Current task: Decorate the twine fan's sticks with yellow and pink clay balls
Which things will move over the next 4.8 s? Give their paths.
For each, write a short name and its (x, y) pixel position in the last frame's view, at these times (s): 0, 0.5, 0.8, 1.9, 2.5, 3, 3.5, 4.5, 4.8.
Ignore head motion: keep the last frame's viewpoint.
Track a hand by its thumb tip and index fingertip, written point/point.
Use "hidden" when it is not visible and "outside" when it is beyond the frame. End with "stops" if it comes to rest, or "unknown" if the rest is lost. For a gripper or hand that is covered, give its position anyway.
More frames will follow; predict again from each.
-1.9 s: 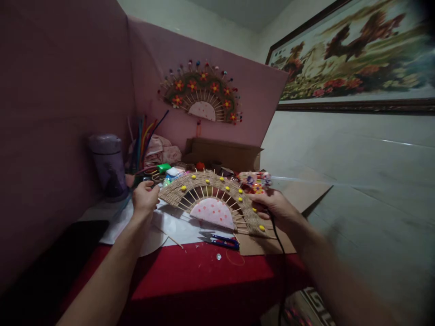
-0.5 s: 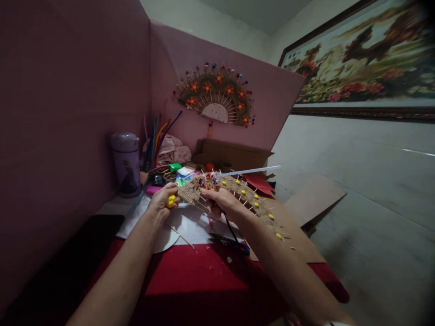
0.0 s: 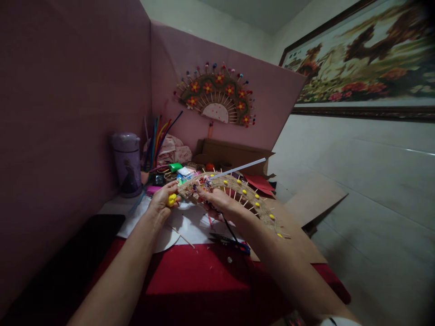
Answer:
twine fan with yellow clay dots: (230, 196) (230, 195) (230, 196) (230, 195) (232, 197) (227, 198) (223, 200) (224, 203) (223, 204)
patterned hot glue gun: (203, 186) (203, 185) (203, 185) (204, 185) (213, 177) (266, 186) (286, 214) stops
yellow clay lump: (173, 199) (172, 199) (172, 200) (172, 200) (172, 199) (169, 200) (165, 200) (165, 192) (165, 192)
left hand: (179, 186)/(180, 182) (179, 186)/(179, 182) (179, 186)/(180, 181) (179, 186)/(180, 182) (179, 187)/(180, 181) (175, 188)/(176, 184) (171, 189)/(172, 184) (165, 176)/(164, 177) (168, 176)/(168, 176)
right hand: (195, 185)/(202, 201) (195, 185)/(202, 200) (196, 184)/(202, 201) (200, 182)/(203, 200) (212, 175)/(206, 190) (259, 191)/(263, 200) (286, 217)/(281, 211) (257, 190)/(252, 190) (291, 176)/(285, 181)

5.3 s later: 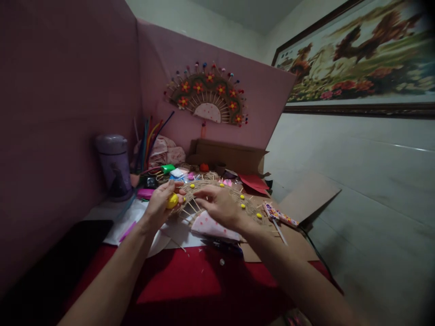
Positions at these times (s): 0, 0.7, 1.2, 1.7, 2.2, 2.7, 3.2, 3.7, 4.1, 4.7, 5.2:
yellow clay lump: (173, 201) (183, 203) (186, 204) (183, 203) (176, 203) (176, 201) (180, 211) stops
small yellow clay ball: hidden hidden hidden hidden hidden (201, 192) (195, 196) (193, 196) (195, 200) (195, 199) (202, 199)
left hand: (178, 180)/(183, 184) (193, 195)/(193, 198) (193, 193)/(191, 196) (194, 201)/(191, 200) (186, 191)/(185, 192) (190, 193)/(185, 196) (193, 196)/(194, 199) (193, 197)/(191, 205) (191, 194)/(193, 206) (193, 197)/(190, 207) (196, 206)/(195, 205)
right hand: (196, 198)/(191, 197) (191, 203)/(190, 205) (191, 205)/(186, 199) (193, 205)/(191, 205) (207, 190)/(205, 187) (202, 191)/(201, 189) (195, 195)/(197, 195) (194, 196)/(193, 194) (194, 198)/(196, 198) (195, 202)/(193, 197) (201, 199)/(202, 194)

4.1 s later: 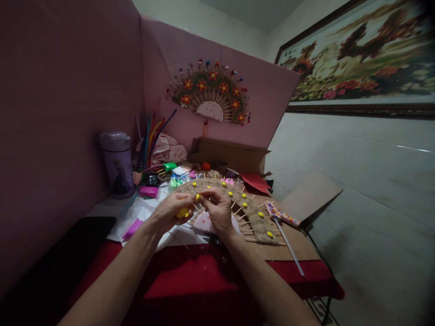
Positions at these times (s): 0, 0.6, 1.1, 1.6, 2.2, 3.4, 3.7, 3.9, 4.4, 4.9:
left hand: (194, 192)/(195, 204) (197, 195)/(193, 205) (199, 203)/(197, 203) (200, 200)/(198, 208) (193, 198)/(193, 199) (202, 199)/(200, 209) (200, 196)/(198, 207) (202, 200)/(197, 209) (201, 198)/(197, 209) (199, 197)/(197, 208)
right hand: (198, 196)/(199, 196) (198, 200)/(196, 195) (204, 197)/(205, 192) (198, 204)/(199, 201) (208, 197)/(209, 197) (200, 203)/(200, 197) stops

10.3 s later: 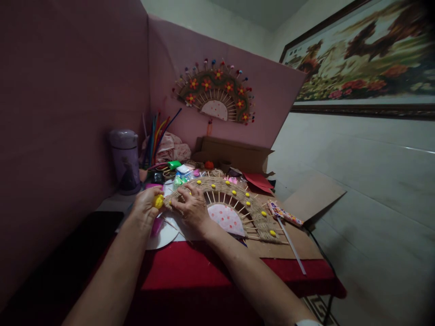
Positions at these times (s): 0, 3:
yellow clay lump: (159, 201) (151, 186)
left hand: (166, 189)/(163, 185) (162, 179)/(159, 175)
right hand: (176, 208)/(171, 202) (288, 200)/(279, 192)

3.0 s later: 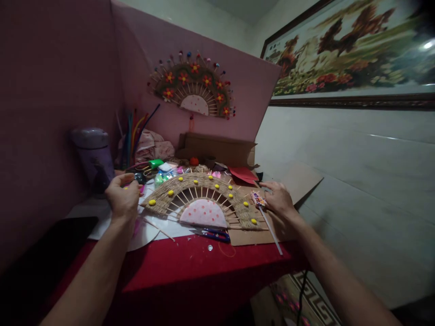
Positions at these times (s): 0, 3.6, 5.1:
yellow clay lump: (126, 187) hidden (173, 177)
left hand: (139, 180)/(136, 175) (206, 210)/(207, 213) (189, 166)/(184, 177)

